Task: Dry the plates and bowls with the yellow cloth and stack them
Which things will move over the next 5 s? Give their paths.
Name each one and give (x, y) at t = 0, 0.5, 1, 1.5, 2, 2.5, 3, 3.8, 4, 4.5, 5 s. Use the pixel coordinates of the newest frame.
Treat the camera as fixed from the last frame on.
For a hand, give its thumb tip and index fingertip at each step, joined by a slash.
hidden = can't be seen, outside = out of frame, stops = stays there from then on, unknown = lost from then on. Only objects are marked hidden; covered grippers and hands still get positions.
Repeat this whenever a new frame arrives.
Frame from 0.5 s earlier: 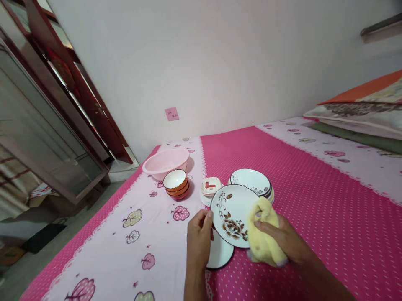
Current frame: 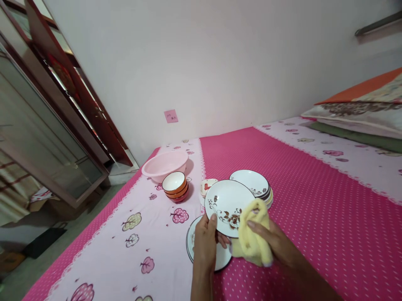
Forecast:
yellow cloth: (254, 234) (260, 247) (266, 260) stops
white plate with dark brown flowers: (230, 208) (214, 202) (228, 204) (251, 197) (257, 186) (253, 184) (248, 182) stops
left hand: (217, 211)/(220, 223) (207, 210)/(207, 216) (220, 210)/(220, 217) (236, 211)/(238, 215) (225, 209)/(228, 211) (220, 208)/(225, 211) stops

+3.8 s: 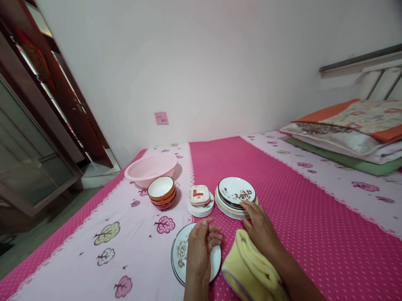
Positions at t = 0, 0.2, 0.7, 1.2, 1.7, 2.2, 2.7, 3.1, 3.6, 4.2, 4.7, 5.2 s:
yellow cloth: (251, 270) (251, 270) (251, 270) (251, 270) (251, 270) (253, 265) (232, 235) (238, 245) (237, 244) (270, 261) (281, 266) (281, 271)
left hand: (210, 218)/(212, 220) (209, 217)/(212, 220) (209, 218)/(212, 220) (209, 218)/(212, 220) (209, 219)/(211, 220) (226, 226)/(225, 221) (220, 224)/(218, 215) (222, 224)/(224, 219) (214, 228)/(216, 221) (238, 230)/(236, 226) (244, 247)/(238, 237) (231, 241)/(232, 245)
right hand: (243, 214)/(237, 204) (243, 216)/(235, 207) (243, 215)/(237, 206) (242, 216)/(236, 206) (246, 226)/(245, 216) (252, 239)/(237, 223) (262, 224)/(239, 212) (240, 220)/(235, 211) (245, 217)/(230, 217) (263, 217)/(257, 213) (298, 224)/(293, 220) (270, 252)/(276, 259)

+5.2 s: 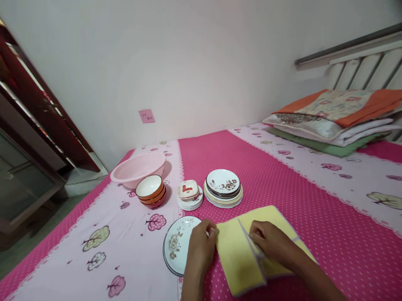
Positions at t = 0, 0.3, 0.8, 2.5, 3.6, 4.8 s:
yellow cloth: (261, 248) (263, 250) (263, 249) (256, 244) (250, 256) (254, 260)
left hand: (216, 228)/(218, 232) (224, 234)/(225, 237) (222, 230)/(221, 236) unknown
right hand: (251, 234)/(256, 238) (245, 240)/(250, 242) (248, 250)/(257, 250) (254, 223)/(251, 215) (230, 238)/(220, 223) (225, 232)/(220, 220)

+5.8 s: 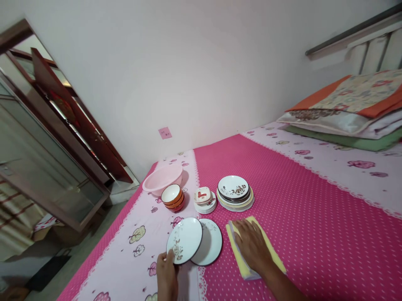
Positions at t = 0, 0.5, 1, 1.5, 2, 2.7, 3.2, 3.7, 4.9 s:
yellow cloth: (254, 247) (254, 247) (254, 247) (249, 241) (251, 227) (224, 226) (230, 214) (226, 233) (216, 232)
white plate with pale brown flowers: (185, 241) (218, 215) (235, 227) (205, 221) (216, 226) (228, 227) (238, 234) (227, 229) (230, 229)
left hand: (175, 243)/(171, 254) (217, 224)/(207, 214) (218, 223)/(229, 218) (193, 226)/(196, 216) (191, 226)/(202, 215) (208, 227)/(218, 220) (214, 227)/(223, 216) (205, 227)/(221, 220) (207, 228)/(221, 224)
right hand: (236, 232)/(232, 223) (241, 219)/(235, 211) (244, 213)/(240, 212) (239, 269)/(235, 243) (259, 221)/(259, 218) (232, 250)/(218, 238) (242, 228)/(227, 218) (238, 253)/(223, 246) (230, 255)/(216, 240)

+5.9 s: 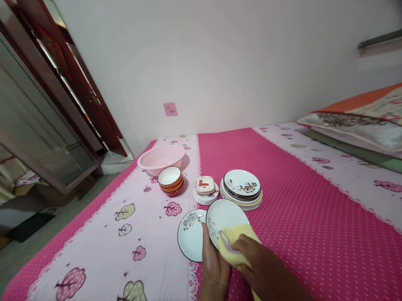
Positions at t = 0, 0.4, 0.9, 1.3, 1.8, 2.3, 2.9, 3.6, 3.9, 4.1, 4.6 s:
yellow cloth: (241, 247) (263, 238) (238, 232) (231, 237) (243, 240) (246, 242) (243, 234) (235, 231) (246, 234) (243, 232) (257, 222)
white plate with pale brown flowers: (229, 228) (230, 229) (235, 230) (232, 230) (239, 231) (241, 232) (235, 231) (226, 227) (235, 230) (235, 230) (245, 240)
left hand: (206, 221)/(223, 215) (207, 220)/(220, 211) (212, 223)/(223, 216) (211, 223)/(223, 217) (217, 226)/(225, 220) (220, 225)/(228, 219) (216, 226)/(220, 222) (217, 224)/(216, 216) (218, 226)/(220, 225) (208, 221)/(224, 221) (219, 223)/(233, 218)
right hand: (246, 258)/(233, 247) (274, 222)/(263, 212) (232, 250)/(227, 236) (234, 242)/(234, 223) (240, 234)/(233, 234) (253, 236)/(238, 224) (247, 253)/(227, 237) (266, 239)/(257, 238) (238, 253)/(223, 234) (241, 251)/(222, 239) (244, 227)/(233, 217)

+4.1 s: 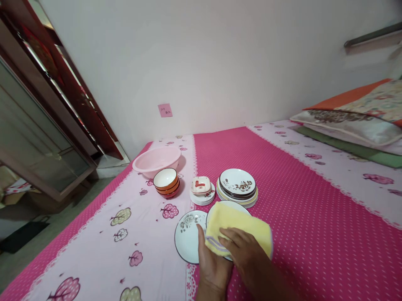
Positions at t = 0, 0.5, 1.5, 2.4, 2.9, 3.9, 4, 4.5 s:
yellow cloth: (239, 232) (252, 221) (254, 228) (232, 245) (295, 224) (264, 241) (265, 244) (265, 236)
white plate with pale brown flowers: (231, 230) (241, 239) (244, 240) (234, 232) (239, 238) (260, 270) (262, 272) (247, 251)
left hand: (204, 223)/(220, 221) (215, 224)/(228, 218) (217, 225)/(234, 219) (209, 224)/(222, 218) (217, 225)/(227, 220) (241, 245)/(251, 239) (239, 244)/(251, 241) (221, 228)/(233, 225)
right hand: (237, 251)/(218, 240) (240, 226)/(229, 217) (259, 221)/(256, 213) (237, 262)/(223, 261) (299, 212)/(297, 205) (256, 250)/(246, 215) (257, 248)/(245, 218) (252, 222)/(244, 209)

